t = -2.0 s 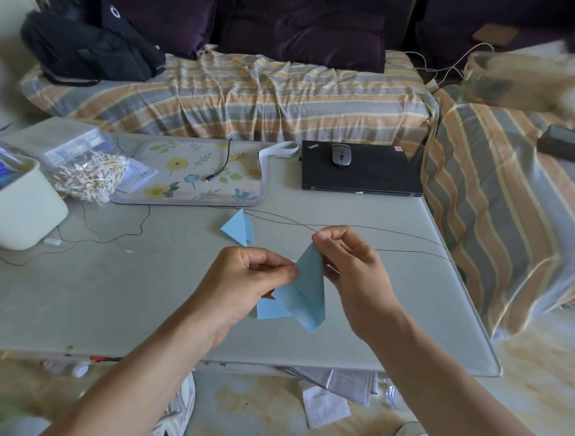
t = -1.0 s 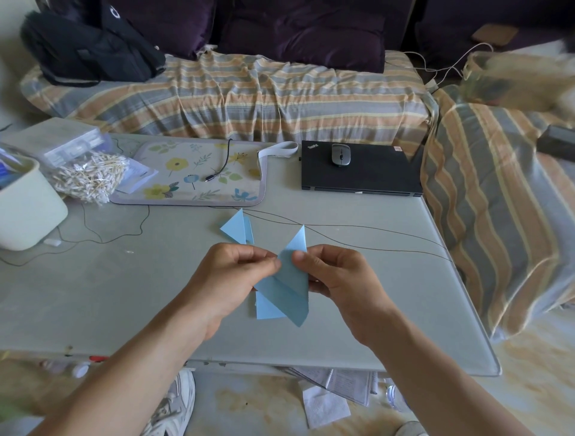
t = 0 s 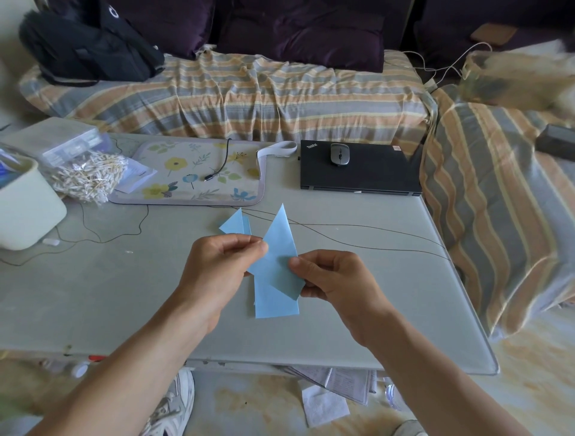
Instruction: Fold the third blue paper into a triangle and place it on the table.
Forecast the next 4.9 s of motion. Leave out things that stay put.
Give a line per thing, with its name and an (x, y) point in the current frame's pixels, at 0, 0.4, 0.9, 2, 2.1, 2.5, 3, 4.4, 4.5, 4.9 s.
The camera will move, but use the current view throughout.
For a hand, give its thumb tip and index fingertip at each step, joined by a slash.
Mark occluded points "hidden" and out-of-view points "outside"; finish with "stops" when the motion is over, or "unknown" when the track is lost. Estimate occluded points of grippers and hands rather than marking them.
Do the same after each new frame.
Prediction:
blue paper folded into a triangle: (278, 257) (267, 268) (287, 295) (288, 295) (276, 282) (271, 268) (278, 291) (286, 264) (288, 266) (296, 269)
left hand: (263, 243)/(264, 245) (269, 230)/(269, 236) (285, 249)/(284, 253) (271, 243)/(273, 249) (256, 233)/(259, 237) (237, 231)/(242, 235) (271, 265)/(269, 271) (264, 249)/(265, 239) (262, 246)/(267, 237) (272, 235)/(274, 247)
right hand: (292, 262)/(288, 270) (288, 276)/(289, 287) (287, 259)/(290, 270) (286, 260)/(289, 275) (289, 262)/(290, 275) (297, 258)/(296, 269) (293, 272)/(298, 279) (300, 262)/(292, 251) (303, 260)/(291, 251) (310, 260)/(294, 253)

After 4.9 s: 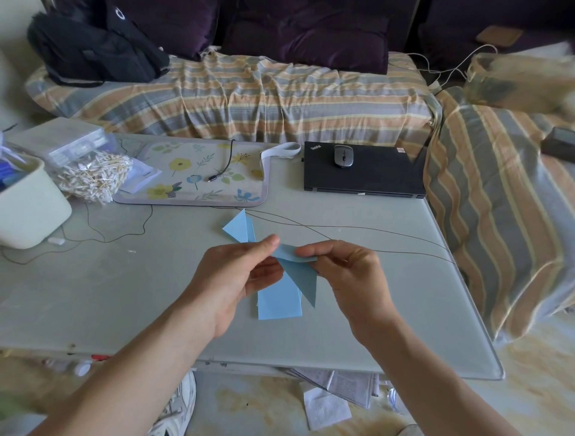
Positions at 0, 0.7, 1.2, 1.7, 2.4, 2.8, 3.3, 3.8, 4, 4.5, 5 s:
blue paper folded into a triangle: (300, 271) (300, 288) (305, 298) (288, 279) (302, 287) (301, 290) (298, 293) (285, 277) (290, 278) (294, 273) (285, 268)
left hand: (276, 236)/(278, 249) (283, 255)/(284, 257) (283, 260)/(289, 263) (266, 245)/(270, 247) (283, 255)/(285, 255) (289, 259)/(289, 258) (285, 254)/(288, 259) (269, 242)/(272, 247) (273, 245)/(277, 247) (267, 254)/(270, 250) (276, 273)/(285, 257)
right hand: (314, 262)/(299, 255) (299, 262)/(298, 270) (297, 262)/(296, 274) (302, 262)/(298, 274) (304, 262)/(303, 270) (301, 263)/(299, 272) (296, 263)/(295, 273) (301, 264)/(297, 270) (305, 263)/(301, 270) (310, 261)/(307, 267) (305, 265)/(298, 268)

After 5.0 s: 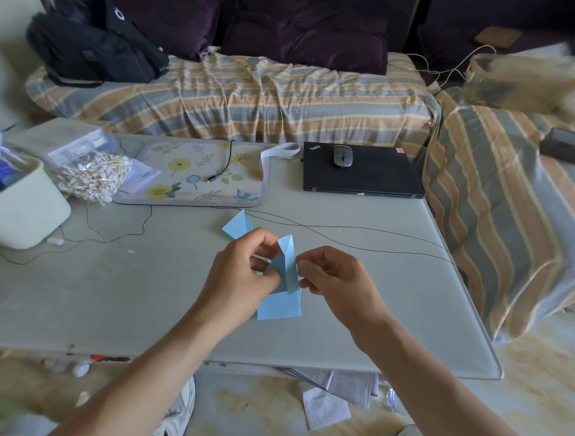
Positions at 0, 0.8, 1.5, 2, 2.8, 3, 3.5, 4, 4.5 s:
blue paper folded into a triangle: (284, 268) (287, 283) (294, 301) (294, 299) (294, 291) (294, 294) (303, 288) (302, 284) (299, 282)
left hand: (276, 272)/(284, 257) (296, 278)/(284, 266) (289, 276)/(293, 270) (283, 268)/(291, 265) (277, 262)/(287, 260) (284, 271)/(285, 261) (279, 262)/(278, 267) (269, 269)/(277, 271) (279, 267)/(281, 271)
right hand: (304, 265)/(297, 267) (304, 269)/(295, 273) (308, 270)/(308, 269) (300, 265)/(301, 264) (297, 266)/(283, 261) (300, 266)/(295, 258) (305, 265)/(303, 273) (307, 267)/(302, 271) (292, 271)/(291, 275)

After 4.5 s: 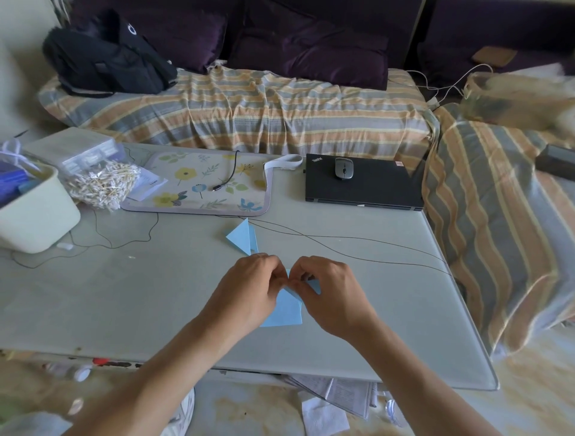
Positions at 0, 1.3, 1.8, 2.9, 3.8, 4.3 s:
left hand: (282, 276)/(283, 279) (283, 279)/(286, 283) (266, 275)/(276, 279) (283, 273)/(281, 272) stops
right hand: (294, 280)/(293, 283) (296, 278)/(293, 285) (308, 267)/(305, 276) (308, 268)/(297, 270) (301, 270)/(300, 278) (302, 269)/(300, 276)

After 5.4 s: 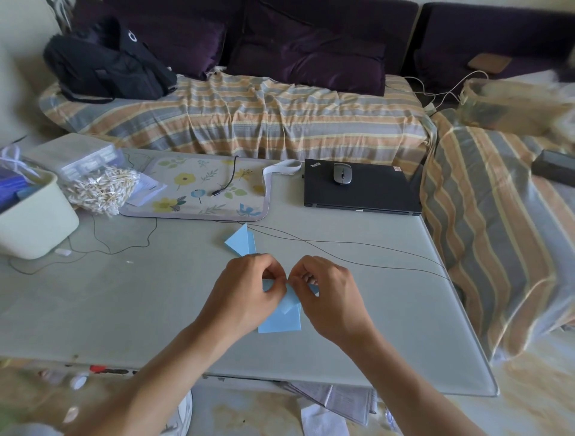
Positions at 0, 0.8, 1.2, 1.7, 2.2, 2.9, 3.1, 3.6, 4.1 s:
blue paper folded into a triangle: (288, 297) (287, 287) (287, 286) (285, 293) (287, 287) (289, 286) (287, 291) (286, 296) (284, 285)
left hand: (280, 277)/(282, 282) (277, 276)/(279, 280) (273, 275)/(277, 281) (277, 279)/(279, 285) (279, 277)/(279, 282) (278, 275)/(279, 282) (289, 278)/(285, 284) (282, 278)/(282, 283) (250, 272)/(263, 275)
right hand: (298, 277)/(295, 282) (304, 272)/(301, 279) (312, 270)/(308, 278) (296, 277)/(294, 282) (302, 277)/(297, 282) (306, 276)/(301, 281) (297, 279)/(295, 283) (297, 277)/(294, 282) (309, 273)/(305, 278)

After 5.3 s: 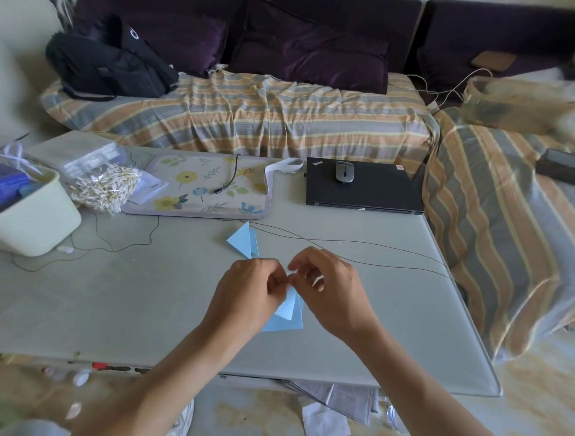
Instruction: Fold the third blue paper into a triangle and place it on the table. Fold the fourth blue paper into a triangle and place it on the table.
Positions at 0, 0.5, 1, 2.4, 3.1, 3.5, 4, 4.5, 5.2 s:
blue paper folded into a triangle: (287, 302) (286, 285) (284, 282) (267, 266) (255, 247) stops
rectangular blue paper sheet: (284, 322) (284, 322) (284, 322) (284, 322) (284, 322) (272, 304) (272, 299) (298, 297) (310, 292)
left hand: (286, 282)/(283, 286) (287, 277)/(283, 278) (280, 269)/(279, 271) (234, 278)/(213, 290) (225, 291)/(212, 301) (233, 298)/(220, 308) (266, 303)/(241, 316) (293, 277)/(274, 296) (290, 271)/(294, 280)
right hand: (296, 277)/(294, 273) (301, 275)/(298, 280) (307, 271)/(302, 277) (300, 277)/(295, 278) (288, 272)/(281, 268) (274, 320)/(283, 286) (277, 312)/(276, 293) (290, 309)/(289, 274) (317, 283)/(325, 278)

